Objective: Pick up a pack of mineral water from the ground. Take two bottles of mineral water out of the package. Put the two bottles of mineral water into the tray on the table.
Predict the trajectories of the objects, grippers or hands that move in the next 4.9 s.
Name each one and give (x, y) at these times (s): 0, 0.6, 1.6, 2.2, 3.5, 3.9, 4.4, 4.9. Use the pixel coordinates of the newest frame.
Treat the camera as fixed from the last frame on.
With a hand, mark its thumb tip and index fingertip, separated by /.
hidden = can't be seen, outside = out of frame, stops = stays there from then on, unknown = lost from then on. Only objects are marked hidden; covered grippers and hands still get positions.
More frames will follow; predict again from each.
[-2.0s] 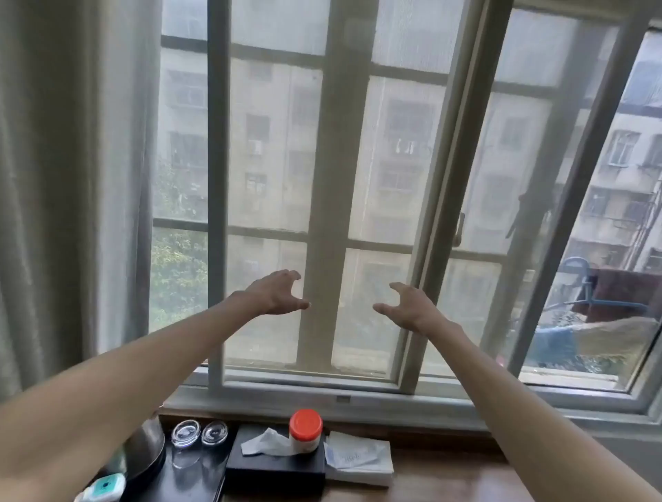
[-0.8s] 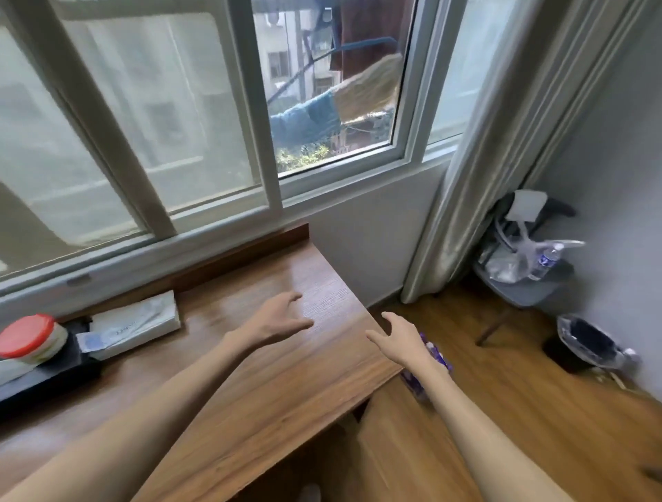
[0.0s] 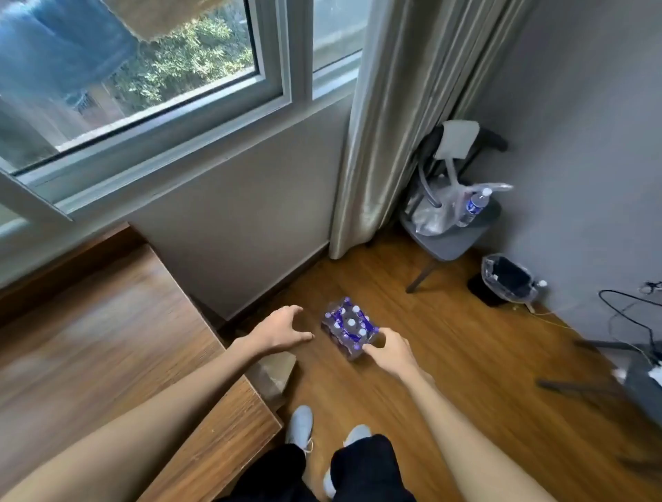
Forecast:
clear water bottle with white cap and purple label: hidden hidden hidden (357, 320) (375, 372) outside outside hidden
clear water bottle with white cap and purple label: hidden hidden hidden (366, 328) (399, 354) outside outside hidden
left hand: (314, 336)/(299, 309) (366, 315)/(349, 309) (354, 325)/(351, 320) (358, 321)/(355, 316) (381, 357)/(368, 362) outside outside unknown
right hand: (364, 347)/(372, 338) (383, 310)/(383, 304) (362, 333)/(360, 328) (365, 328)/(364, 325) (388, 352)/(398, 343) outside outside unknown

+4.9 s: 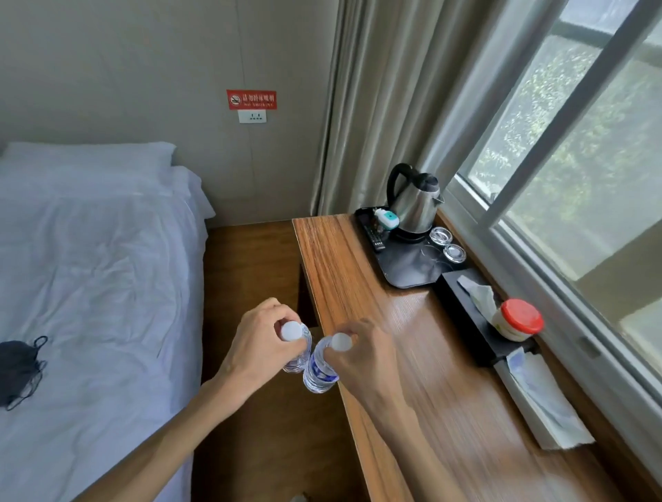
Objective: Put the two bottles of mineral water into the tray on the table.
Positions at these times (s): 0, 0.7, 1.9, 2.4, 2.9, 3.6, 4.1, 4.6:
clear water bottle with white cap and purple label: (296, 348) (311, 206) (339, 195) (341, 217) (351, 218) (415, 214) (416, 219) (415, 225)
clear water bottle with white cap and purple label: (325, 365) (326, 221) (343, 210) (346, 226) (358, 226) (426, 234) (425, 239) (425, 246)
left hand: (304, 344)/(297, 329) (319, 206)/(319, 195) (342, 201)/(359, 191) (327, 226)/(355, 219) (345, 226)/(361, 219) (410, 229)/(415, 214) (410, 233)/(425, 221) (407, 237)/(421, 227)
right hand: (328, 348)/(332, 335) (333, 214)/(336, 208) (345, 207)/(364, 203) (325, 220)/(360, 225) (343, 221)/(366, 224) (409, 229)/(428, 233) (405, 234)/(435, 240) (405, 243)/(427, 246)

